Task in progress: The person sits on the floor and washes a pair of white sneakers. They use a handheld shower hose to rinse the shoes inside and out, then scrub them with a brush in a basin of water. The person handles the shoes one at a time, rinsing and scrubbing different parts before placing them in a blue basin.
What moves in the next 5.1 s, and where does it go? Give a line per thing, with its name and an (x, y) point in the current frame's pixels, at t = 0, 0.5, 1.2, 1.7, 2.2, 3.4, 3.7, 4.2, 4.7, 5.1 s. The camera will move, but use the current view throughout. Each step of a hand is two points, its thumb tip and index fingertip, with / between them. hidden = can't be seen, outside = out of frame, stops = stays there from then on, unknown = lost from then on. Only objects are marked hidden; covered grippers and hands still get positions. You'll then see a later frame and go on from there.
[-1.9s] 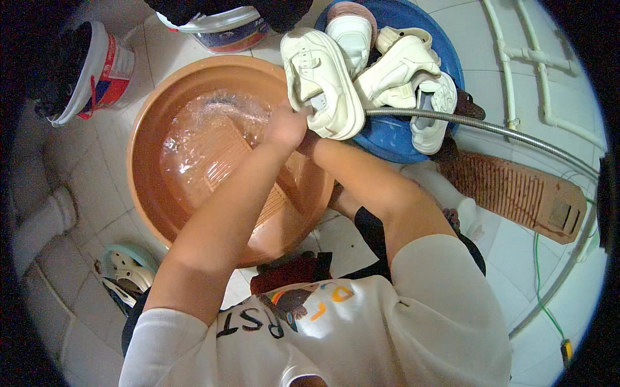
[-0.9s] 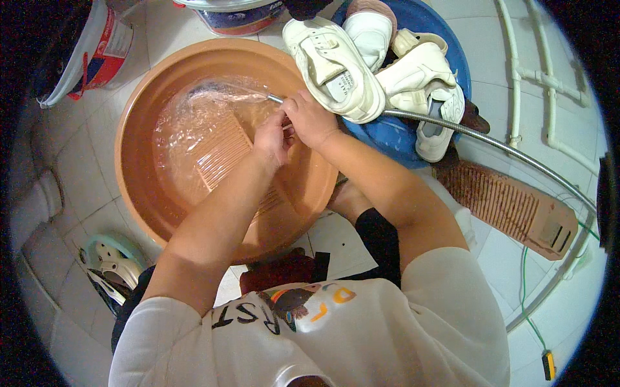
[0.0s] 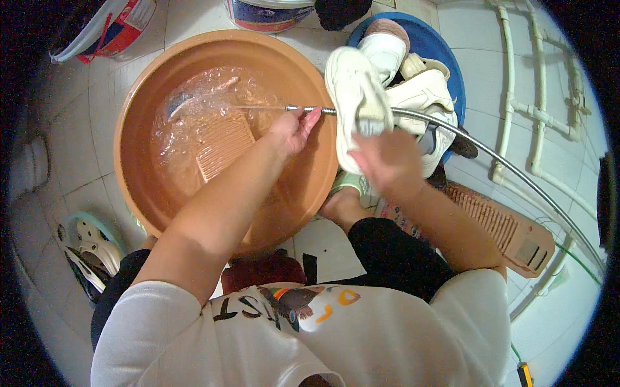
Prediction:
white sneaker: (358, 104) (358, 107) (357, 107) (358, 113) (343, 114) (341, 98) (337, 119) (338, 118) (355, 110) (356, 105)
metal shower hose: (470, 138) (468, 153) (466, 150) (466, 145) (471, 127) (467, 162) (463, 191) (462, 119) (463, 159) (469, 153)
left hand: (298, 107)/(309, 109) (309, 100)/(317, 107) (307, 102)/(315, 107) (302, 110)/(313, 116) (304, 115)/(311, 116) (308, 114)/(317, 115) (304, 113)/(315, 113) (307, 110)/(315, 110) (303, 112)/(316, 116) (303, 113)/(316, 116)
right hand: (354, 155)/(360, 142) (349, 166)/(351, 140) (347, 153)/(347, 131) (357, 136)/(374, 97) (376, 145)/(346, 119) (375, 121)/(345, 102) (365, 148)/(343, 121) (365, 147)/(345, 125) (363, 129)/(357, 106) (350, 110)/(353, 88)

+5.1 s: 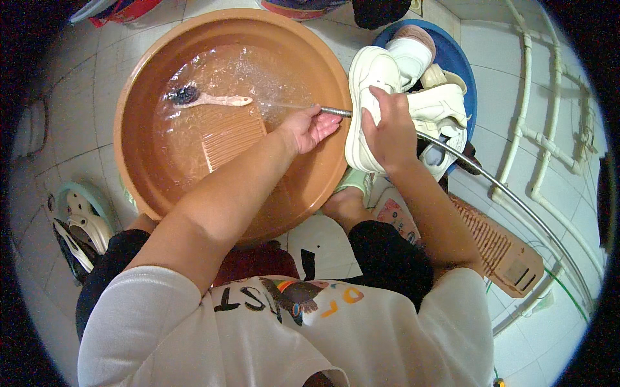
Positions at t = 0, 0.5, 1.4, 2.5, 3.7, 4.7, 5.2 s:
white sneaker: (371, 104) (377, 111) (377, 111) (383, 93) (385, 114) (366, 93) (364, 82)
white sneaker: (436, 106) (433, 106) (330, 77) (310, 91) stops
metal shower hose: (481, 171) (456, 153) stops
left hand: (316, 105)/(329, 110) (319, 106)/(328, 112) (320, 109)/(325, 110) (296, 116)/(306, 119) (338, 145)/(350, 119) (289, 153)/(299, 126) (201, 152)/(195, 119)
right hand: (369, 110)/(376, 89) (450, 97)/(466, 101) (359, 107)/(389, 54) (347, 124)/(359, 83) (400, 105)/(407, 85) (354, 120)/(387, 94) (350, 104)/(383, 85)

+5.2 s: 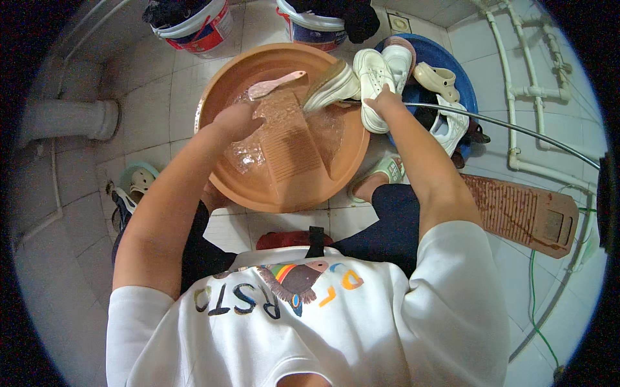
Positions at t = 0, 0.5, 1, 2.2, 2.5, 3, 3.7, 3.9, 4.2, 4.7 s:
white sneaker: (331, 87) (341, 88) (285, 93) (312, 84) (312, 84) (312, 84) (312, 84) (312, 84) (268, 90) (243, 115)
pink scrub brush: (275, 83) (275, 83) (275, 83) (275, 83) (297, 82) (285, 97) (285, 97) (285, 97) (285, 97) (274, 95)
left hand: (261, 121)/(258, 104) (335, 92)/(344, 65) (259, 110)/(241, 95) (286, 113)/(279, 106) (288, 85)/(285, 79) (330, 111)/(329, 116) (351, 93)/(350, 108) (317, 98)/(307, 99) (256, 137)/(240, 114) (261, 154)/(248, 139)
right hand: (365, 101)/(387, 86) (362, 103)/(387, 89) (358, 100)/(383, 86) (360, 101)/(383, 88) (361, 103)/(383, 89) (362, 103)/(386, 87) (379, 91)/(392, 86) (386, 86)/(396, 83) (360, 87)/(359, 79) (278, 102)/(282, 85)

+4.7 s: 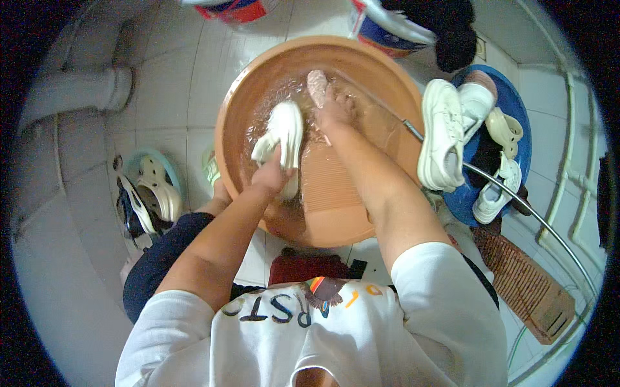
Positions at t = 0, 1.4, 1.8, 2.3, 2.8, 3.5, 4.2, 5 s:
white sneaker: (281, 140) (281, 135) (289, 133) (295, 132) (299, 132) (291, 133) stops
pink scrub brush: (319, 99) (371, 126) (322, 145) (373, 125) (344, 100) (327, 105) (329, 149) (328, 150)
left hand: (292, 169)/(279, 145) (327, 150)/(306, 135) (304, 130)/(319, 146) (336, 155)/(325, 150) (328, 163)/(316, 153) (327, 162)/(319, 150) (324, 156)/(320, 147) (310, 138)/(311, 147)
right hand: (322, 109)/(330, 88) (368, 136)/(373, 129) (324, 152)/(323, 135) (366, 129)/(368, 128) (344, 112)/(350, 114) (333, 118)/(335, 112) (332, 154)/(329, 139) (333, 156)/(332, 143)

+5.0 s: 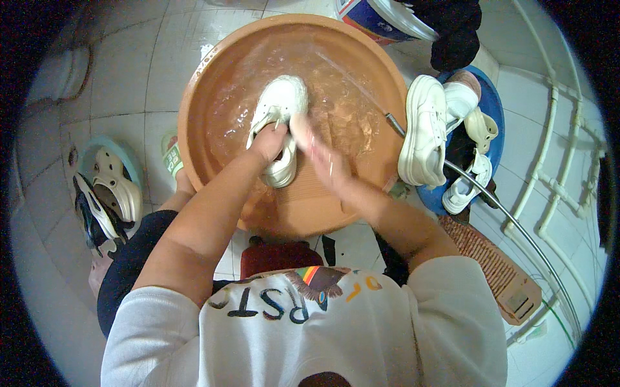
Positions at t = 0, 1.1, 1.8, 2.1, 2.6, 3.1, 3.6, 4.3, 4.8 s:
white sneaker: (278, 123) (284, 112) (282, 112) (281, 108) (292, 110) (294, 114) (279, 115) (295, 117) (293, 105)
pink scrub brush: (305, 137) (344, 115) (289, 95) (288, 108) (337, 98) (333, 85) (300, 94) (308, 79) (281, 129)
left hand: (284, 122)/(282, 130) (265, 134)/(248, 121) (271, 141)/(251, 104) (276, 135)/(252, 112) (286, 141)/(262, 121) (289, 134)/(266, 113) (260, 111)/(266, 118) (290, 130)/(271, 102) (288, 137)/(266, 106)
right hand: (309, 144)/(309, 129) (344, 129)/(346, 122) (290, 113)/(291, 94) (295, 119)/(296, 109) (335, 106)/(334, 99) (324, 94)/(330, 86) (301, 118)/(302, 108) (300, 100)/(306, 81) (290, 139)/(289, 114)

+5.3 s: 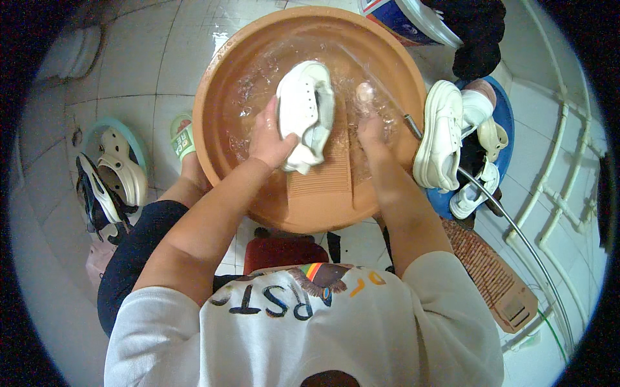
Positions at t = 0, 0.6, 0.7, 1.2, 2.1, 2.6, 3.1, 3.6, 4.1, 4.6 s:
white sneaker: (304, 114) (309, 107) (308, 107) (282, 105) (305, 126) (306, 127) (302, 121) (302, 129) (345, 191) (499, 243)
pink scrub brush: (366, 103) (358, 100) (356, 110) (316, 115) (329, 79) (345, 80) (297, 152) (365, 137) (361, 254) (439, 304)
left hand: (293, 134)/(280, 108) (316, 126)/(295, 107) (319, 139)/(298, 110) (264, 117)/(258, 115) (304, 131)/(293, 111) (301, 125)/(289, 108) (276, 110)/(275, 115) (291, 107)/(304, 113) (310, 215)/(320, 131) (282, 188)/(388, 88)
right hand: (364, 99)/(362, 98) (355, 110)/(359, 99) (355, 125)/(359, 114) (320, 133)/(323, 113) (324, 93)/(325, 88) (344, 88)/(349, 87) (309, 166)/(305, 148) (366, 123)/(363, 118) (433, 231)/(361, 182) (527, 311)/(527, 272)

